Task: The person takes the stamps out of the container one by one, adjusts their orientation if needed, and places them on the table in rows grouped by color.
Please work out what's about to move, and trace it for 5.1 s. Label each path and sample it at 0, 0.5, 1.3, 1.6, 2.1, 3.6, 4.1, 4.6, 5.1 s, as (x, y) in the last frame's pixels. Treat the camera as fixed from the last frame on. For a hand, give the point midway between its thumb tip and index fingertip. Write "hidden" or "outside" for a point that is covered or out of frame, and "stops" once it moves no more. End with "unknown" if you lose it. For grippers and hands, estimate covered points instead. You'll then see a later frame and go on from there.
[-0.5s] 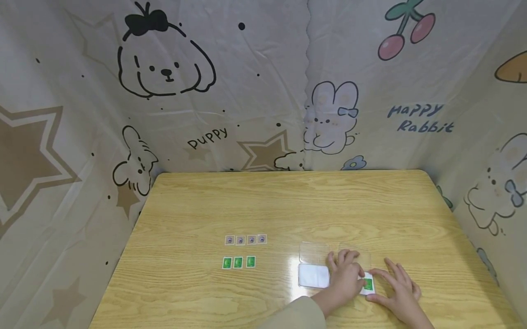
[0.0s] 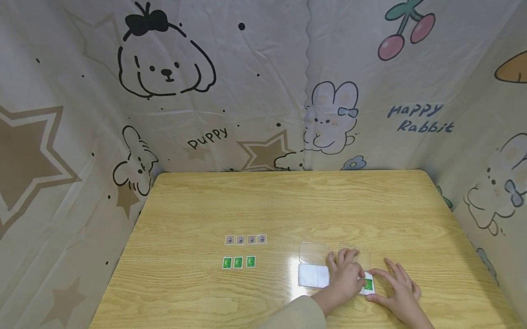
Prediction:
green postage stamp: (369, 285) (369, 285) (369, 285) (369, 285) (368, 285) (348, 278) (332, 272) (317, 268) (298, 263)
left hand: (362, 279) (361, 279) (362, 278) (362, 278) (361, 278) (341, 271) (326, 266) (312, 264) (293, 258)

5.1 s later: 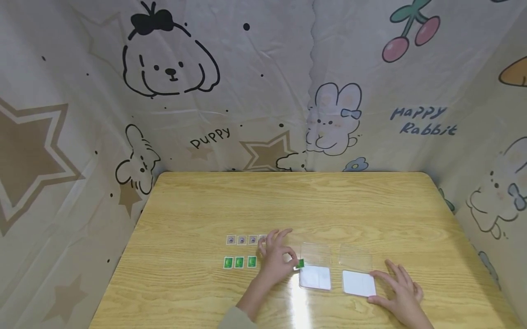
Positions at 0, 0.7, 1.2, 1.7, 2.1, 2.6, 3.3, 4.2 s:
green postage stamp: (300, 264) (280, 259) (268, 258) (264, 259) stops
left hand: (295, 258) (275, 253) (265, 252) (261, 253) stops

